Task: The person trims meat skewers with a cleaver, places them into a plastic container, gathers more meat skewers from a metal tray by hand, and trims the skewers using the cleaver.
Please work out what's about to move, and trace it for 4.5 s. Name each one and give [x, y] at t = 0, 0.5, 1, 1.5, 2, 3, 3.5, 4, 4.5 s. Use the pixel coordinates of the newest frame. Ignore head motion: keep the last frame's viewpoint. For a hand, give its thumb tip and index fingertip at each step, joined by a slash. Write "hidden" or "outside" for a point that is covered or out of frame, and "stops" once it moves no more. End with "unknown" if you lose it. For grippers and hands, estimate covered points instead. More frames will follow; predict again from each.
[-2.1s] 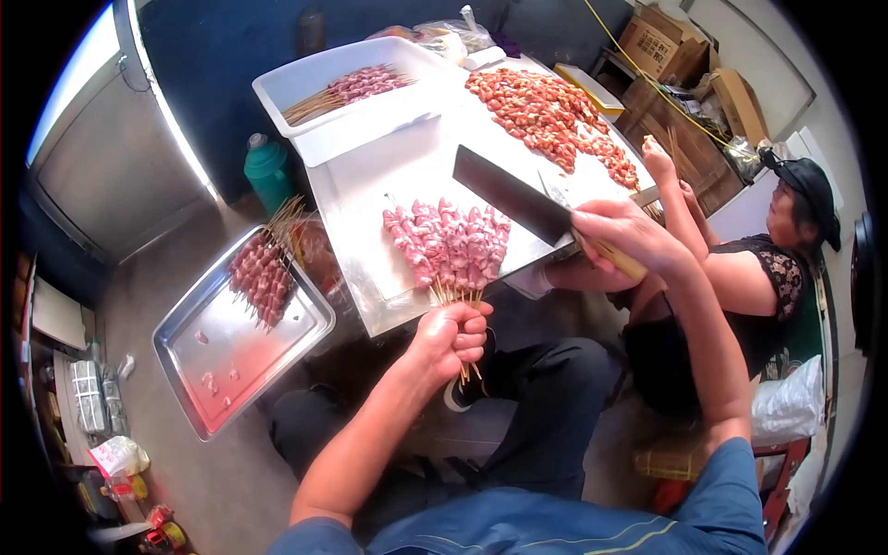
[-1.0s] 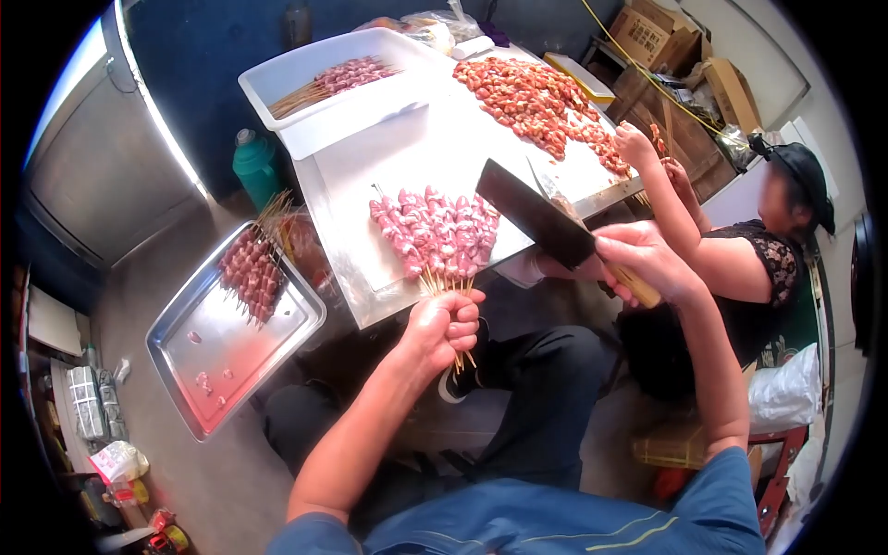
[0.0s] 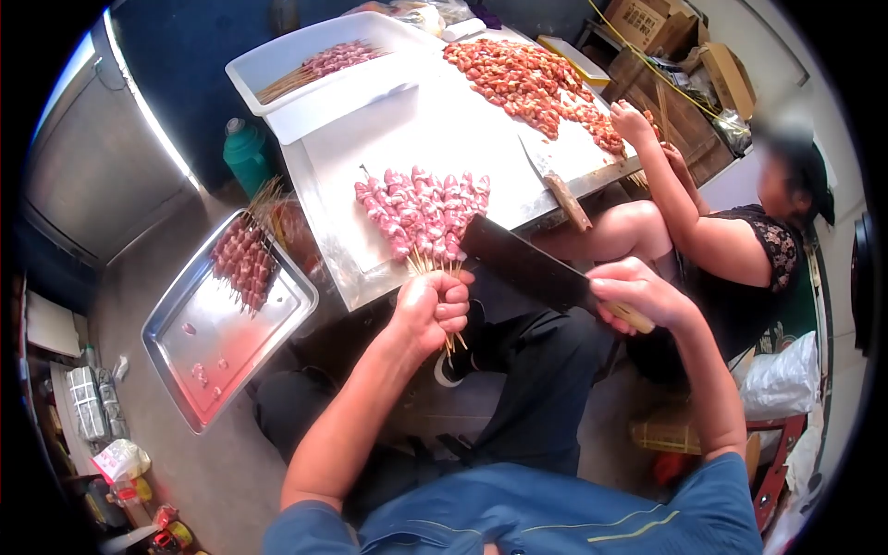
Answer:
cleaver with wooden handle: [545, 272] [540, 228] [534, 266] [487, 276] [489, 270] [514, 241] [506, 185] [517, 196] [513, 184]
bunch of pink meat skewers: [425, 226] [414, 218] [363, 211] [371, 223] [378, 227] [405, 228] stops
left hand: [455, 283]/[465, 276] [435, 289]/[450, 275] [298, 244]/[293, 238] [322, 281]/[311, 239] [339, 282]/[340, 299] [431, 297]/[433, 301] stops
right hand: [594, 285]/[602, 304] [575, 274]/[556, 275] [555, 308]/[538, 302] [506, 321]/[492, 312] [510, 312]/[500, 311] [540, 279]/[537, 286] [528, 203]/[530, 222] [542, 220]/[539, 237] [543, 210]/[531, 208]

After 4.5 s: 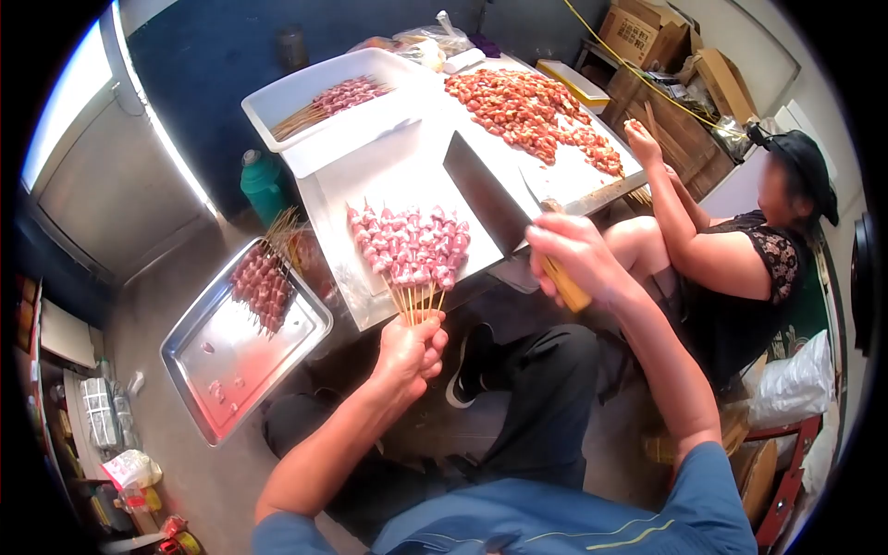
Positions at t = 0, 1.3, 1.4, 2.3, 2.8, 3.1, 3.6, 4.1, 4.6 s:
cleaver with wooden handle: [504, 212] [479, 227] [489, 247] [511, 238] [521, 247] [437, 189] [472, 213] [497, 242] [474, 243]
right hand: [531, 234]/[522, 233] [513, 239]/[512, 255] [522, 271]/[517, 282] [554, 251]/[549, 263] [559, 254]/[555, 264] [476, 204]/[477, 218] [518, 228]/[511, 233] [535, 245]/[536, 259] [508, 250]/[514, 261]

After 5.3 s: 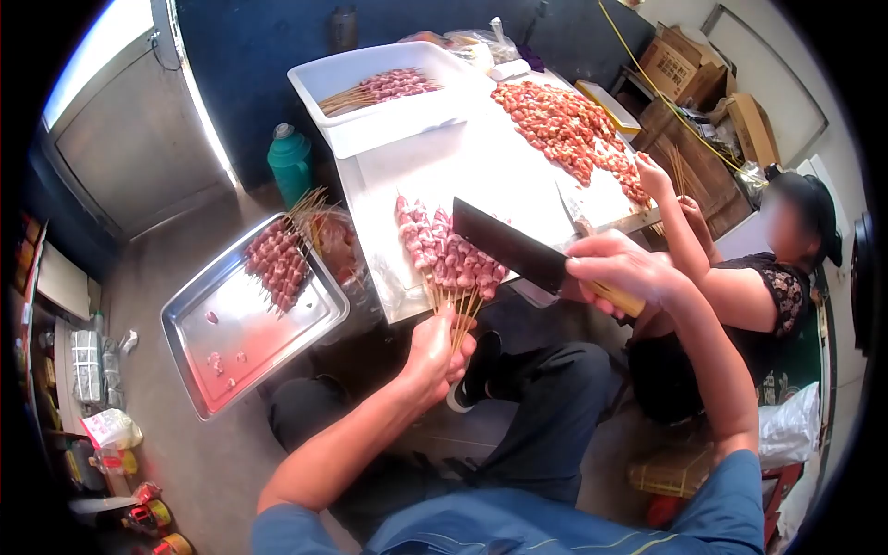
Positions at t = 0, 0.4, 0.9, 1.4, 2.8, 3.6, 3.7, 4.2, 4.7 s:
cleaver with wooden handle: [529, 255] [455, 206] [450, 177] [477, 220] [445, 222] [494, 264] [525, 275] [483, 259] [456, 244]
left hand: [444, 305]/[469, 324] [447, 304]/[471, 323] [449, 305]/[474, 323] [451, 306]/[475, 323] [449, 304]/[473, 321] [469, 305]/[477, 319] [469, 302]/[477, 318] [470, 305]/[473, 313] [474, 308]/[475, 313]
right hand: [568, 263]/[566, 275] [485, 213]/[484, 224] [495, 202]/[489, 211] [526, 236]/[523, 252] [485, 228]/[488, 241] [538, 284]/[542, 296] [570, 289]/[566, 299] [526, 273]/[536, 291] [507, 265]/[501, 274]

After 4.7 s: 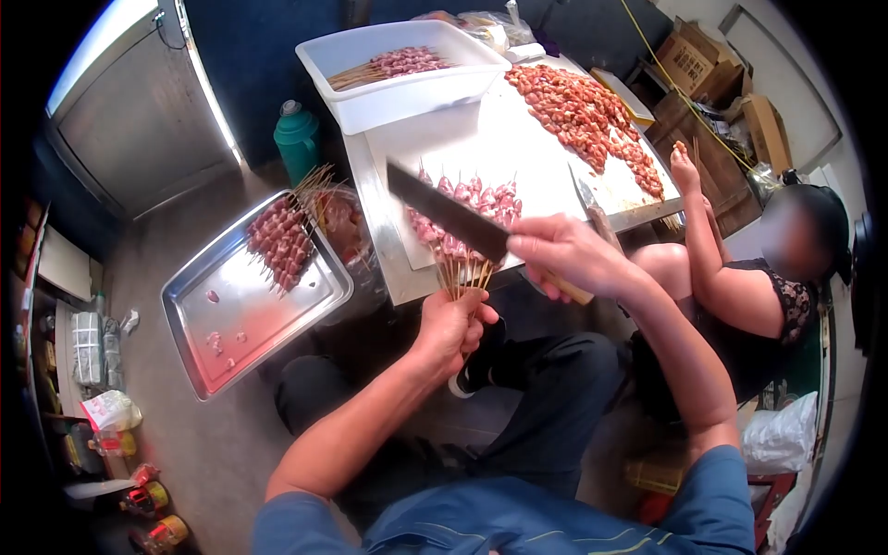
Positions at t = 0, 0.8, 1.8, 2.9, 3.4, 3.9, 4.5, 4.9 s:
cleaver with wooden handle: [468, 225] [553, 270] [576, 276] [548, 271] [536, 251] [518, 233] [503, 243] [552, 267]
right hand: [522, 248]/[514, 258] [592, 297]/[580, 300] [615, 299]/[611, 315] [588, 295]/[590, 313] [573, 280]/[575, 298] [565, 253]/[561, 273] [556, 270]/[543, 277] [602, 298]/[587, 303]

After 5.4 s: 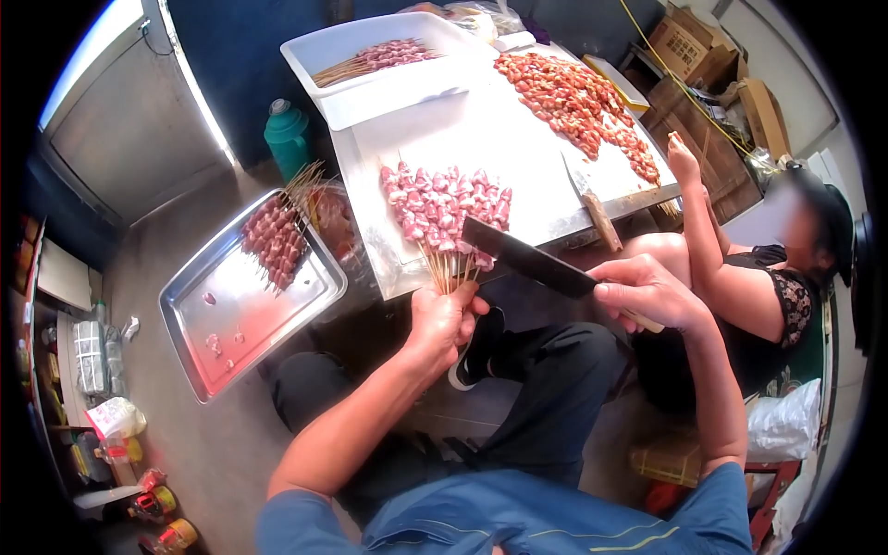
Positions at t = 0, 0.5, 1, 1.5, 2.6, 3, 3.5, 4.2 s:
cleaver with wooden handle: [547, 268] [494, 251] [470, 217] [496, 191] [564, 222] [555, 224] [537, 206] [584, 234]
right hand: [596, 287]/[582, 290] [546, 275]/[538, 277] [521, 233]/[521, 248] [552, 224]/[542, 232] [610, 241]/[612, 264] [592, 238]/[595, 256] [571, 217]/[576, 238] [616, 252]/[614, 268]

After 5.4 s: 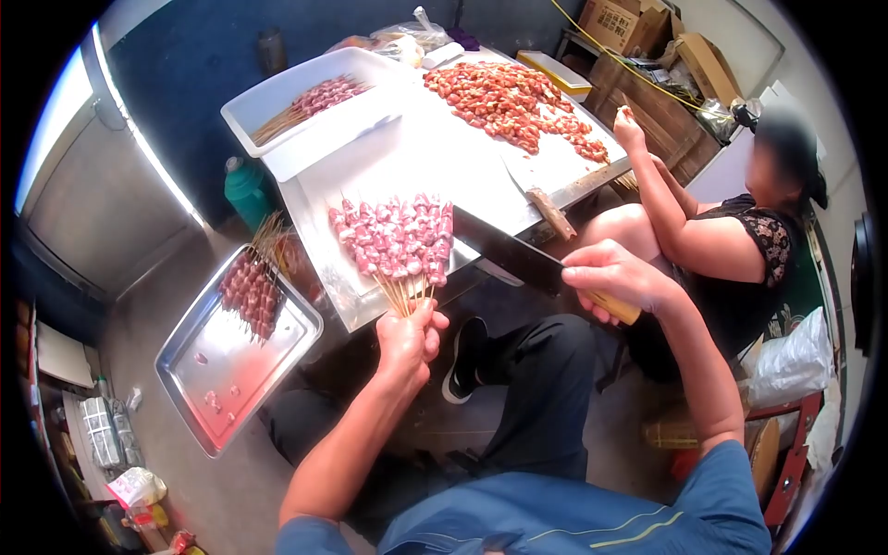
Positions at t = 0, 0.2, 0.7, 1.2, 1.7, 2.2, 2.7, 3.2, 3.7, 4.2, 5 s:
cleaver with wooden handle: [527, 259] [516, 254] [536, 271] [506, 262] [483, 261] [480, 271] [488, 254] [476, 226] [461, 213] stops
bunch of pink meat skewers: [395, 247] [394, 246] [325, 200] [294, 72] [325, 104] stops
left hand: [428, 301]/[431, 304] [427, 301]/[430, 304] [350, 289]/[357, 290] [277, 98]/[279, 103] [299, 140]/[296, 141] [286, 89]/[282, 84] [214, 318]/[218, 315] [267, 278]/[256, 273] [278, 257]/[267, 246] [279, 263]/[273, 256] [259, 263]/[257, 264]
right hand: [566, 271]/[564, 285] [561, 282]/[550, 287] [575, 302]/[559, 311] [551, 315]/[529, 310] [527, 317]/[505, 303] [522, 321]/[510, 320] [514, 313]/[501, 286] [501, 274]/[496, 244] [490, 264]/[485, 237] [489, 266]/[488, 240] [492, 269]/[493, 241]

